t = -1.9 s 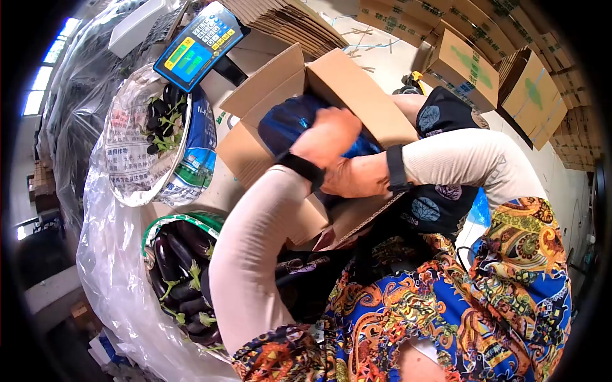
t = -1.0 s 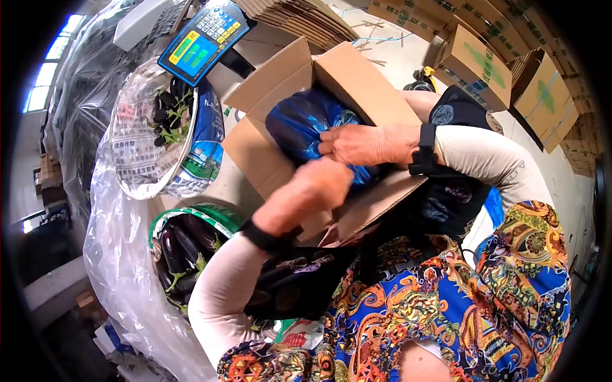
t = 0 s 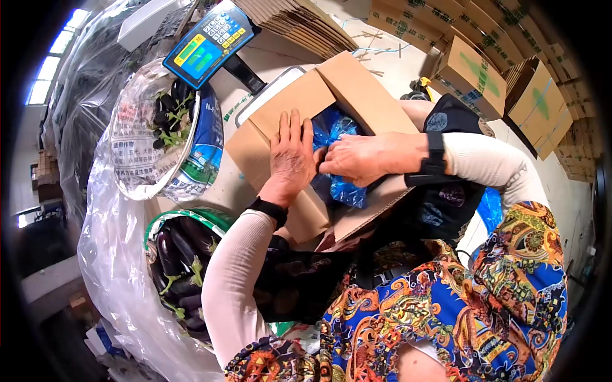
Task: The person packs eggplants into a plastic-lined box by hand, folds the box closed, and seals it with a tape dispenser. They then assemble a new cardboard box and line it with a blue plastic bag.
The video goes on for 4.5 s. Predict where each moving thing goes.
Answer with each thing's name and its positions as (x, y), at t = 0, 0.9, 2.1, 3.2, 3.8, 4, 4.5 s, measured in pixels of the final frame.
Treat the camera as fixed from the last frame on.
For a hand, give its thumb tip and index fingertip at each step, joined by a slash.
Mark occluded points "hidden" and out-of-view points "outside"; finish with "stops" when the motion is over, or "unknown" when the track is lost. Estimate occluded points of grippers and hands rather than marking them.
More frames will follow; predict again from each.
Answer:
brown cardboard box: (323, 150) (324, 147) (306, 157) (316, 144) (308, 122) (308, 121) (317, 127)
blue plastic bag of eggplants: (338, 151) (333, 139) (333, 139) hidden hidden hidden hidden
left hand: (319, 147)/(306, 120) (337, 169)/(316, 122) (247, 152)/(248, 146) (323, 138)/(291, 119) (305, 114)/(279, 94) (304, 114)/(279, 90) (306, 99)/(283, 68)
right hand: (349, 183)/(340, 172) (362, 169)/(351, 144) (334, 154)/(324, 140) (331, 128)/(323, 106) (320, 104)/(325, 84) (321, 106)/(331, 87) (323, 103)/(331, 61)

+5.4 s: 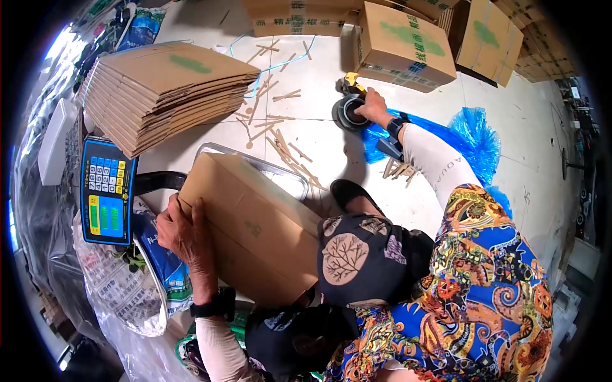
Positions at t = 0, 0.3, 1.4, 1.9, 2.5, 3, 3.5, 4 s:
brown cardboard box: (253, 227) (255, 228) (266, 216) (249, 245) stops
yellow tape dispenser: (350, 103) (346, 109) (206, 300) (208, 294) (205, 295) (203, 299) (198, 303) (219, 278)
left hand: (198, 201)/(176, 193) (196, 204)/(175, 196) (194, 210)/(177, 203) (198, 295)/(206, 275) (190, 298)/(196, 284) (195, 292)/(203, 279) (187, 281)/(200, 279) (197, 280)/(205, 279)
right hand: (358, 105)/(365, 92) (352, 111)/(364, 97) (243, 271)/(204, 247) (245, 271)/(208, 250) (242, 272)/(203, 255) (238, 275)/(203, 261) (232, 278)/(199, 265) (256, 258)/(219, 245)

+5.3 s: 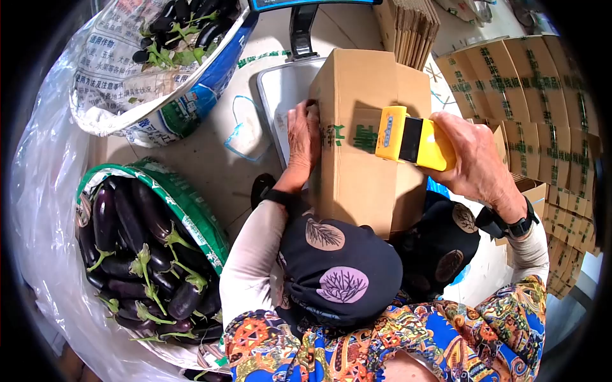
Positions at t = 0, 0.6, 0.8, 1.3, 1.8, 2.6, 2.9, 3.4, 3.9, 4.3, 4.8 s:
brown cardboard box: (368, 148) (388, 154) (395, 157) (409, 147) (373, 145) (417, 164) (369, 147) (375, 139) (381, 137) (407, 135) (396, 146)
yellow tape dispenser: (413, 139) (417, 141) (418, 143) (454, 161) (434, 159) (377, 128) (350, 120) (437, 162) (427, 158) (415, 159) (435, 151)
left hand: (306, 114)/(305, 108) (401, 84)/(400, 56) (398, 80)/(396, 58) (392, 82)/(392, 64) (299, 125)/(300, 124) (314, 90)/(316, 86) (306, 126)/(301, 89) (294, 90)/(291, 92) (292, 91)/(286, 96) (308, 90)/(312, 106) (310, 101)/(317, 110)
right hand: (429, 164)/(435, 126) (437, 162)/(443, 128) (441, 160)/(445, 131) (463, 175)/(467, 151) (435, 174)/(440, 151) (413, 145)/(409, 122) (380, 135)/(381, 106) (444, 177)/(453, 155) (429, 176)/(439, 154) (412, 173)/(423, 154) (449, 169)/(459, 143)

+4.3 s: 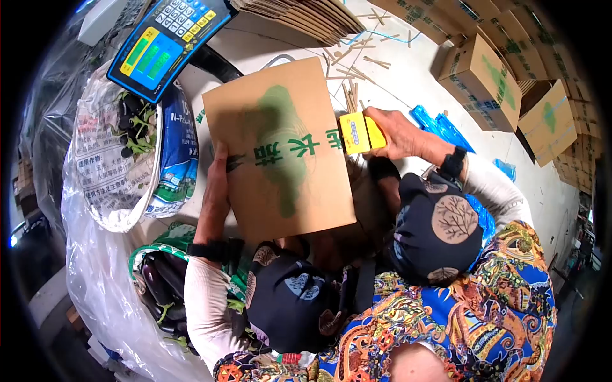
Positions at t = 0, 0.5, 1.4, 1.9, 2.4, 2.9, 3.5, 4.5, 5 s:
brown cardboard box: (280, 150) (306, 147) (270, 150) (253, 158) (252, 159) (251, 161) (303, 147) (294, 177) (289, 132)
yellow tape dispenser: (362, 133) (336, 135) (318, 138) (350, 134) (401, 135) (335, 127) (425, 110) (326, 107) (419, 115)
left hand: (220, 142)/(244, 142) (235, 143)/(255, 139) (211, 153)/(220, 142) (195, 165)/(211, 162) (195, 166)/(209, 165) (198, 166)/(215, 164) (281, 144)/(264, 107) (263, 216)/(272, 212) (191, 139)/(199, 129)
right hand: (367, 148)/(368, 123) (368, 143)/(359, 110) (349, 142)/(340, 108) (366, 149)/(367, 120) (404, 147)/(407, 128) (334, 135)/(328, 127) (423, 101)/(418, 95) (311, 89)/(320, 101) (436, 116)/(395, 84)

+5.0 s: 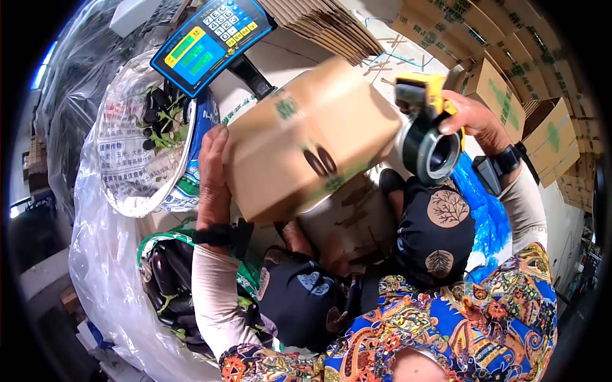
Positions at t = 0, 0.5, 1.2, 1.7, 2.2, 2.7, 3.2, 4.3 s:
brown cardboard box: (311, 141) (342, 148) stops
yellow tape dispenser: (428, 129) (413, 111) (329, 120) (314, 134) (314, 144) (308, 149) stops
left hand: (225, 134)/(231, 127) (262, 128)/(257, 120) (259, 136)/(287, 126) (271, 138)/(283, 144) (215, 197)/(222, 196) (246, 188)/(253, 191) (277, 170)/(281, 174) (269, 157)/(263, 152)
right hand: (443, 128)/(409, 102) (414, 110)/(398, 86) (346, 158)/(332, 100) (337, 160)/(324, 114) (346, 155)/(325, 120) (336, 157)/(316, 123) (332, 161)/(310, 128) (330, 161)/(311, 131)

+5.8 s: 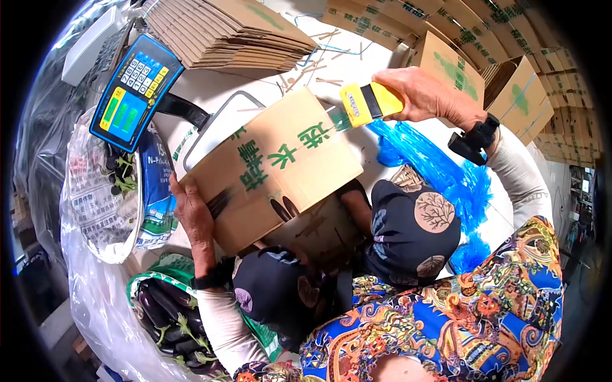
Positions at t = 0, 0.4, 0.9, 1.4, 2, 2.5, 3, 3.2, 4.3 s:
brown cardboard box: (272, 172) (268, 177) (253, 188) (256, 189) (263, 188) (247, 188) (286, 169) (284, 170) (284, 151)
yellow tape dispenser: (371, 102) (358, 129) (352, 143) (352, 147) (400, 180) hidden hidden hidden (423, 141)
flattened cardboard box: (251, 17) (251, 17) (251, 17) (251, 17) (251, 17) (251, 17) (251, 17) (251, 17) (208, 3)
left hand: (188, 178)/(172, 170) (176, 185)/(163, 177) (161, 193)/(165, 189) (161, 190)/(170, 188) (165, 191)/(175, 184) (172, 195)/(195, 172) (200, 202)/(220, 194) (203, 200)/(219, 196) outside/(188, 5)
right hand: (388, 115)/(379, 86) (364, 149)/(359, 119) (354, 161)/(352, 135) (360, 154)/(353, 140) (394, 192)/(389, 182) (329, 79)/(306, 97) (336, 108)/(316, 124) (349, 136)/(344, 143) (253, 11)/outside

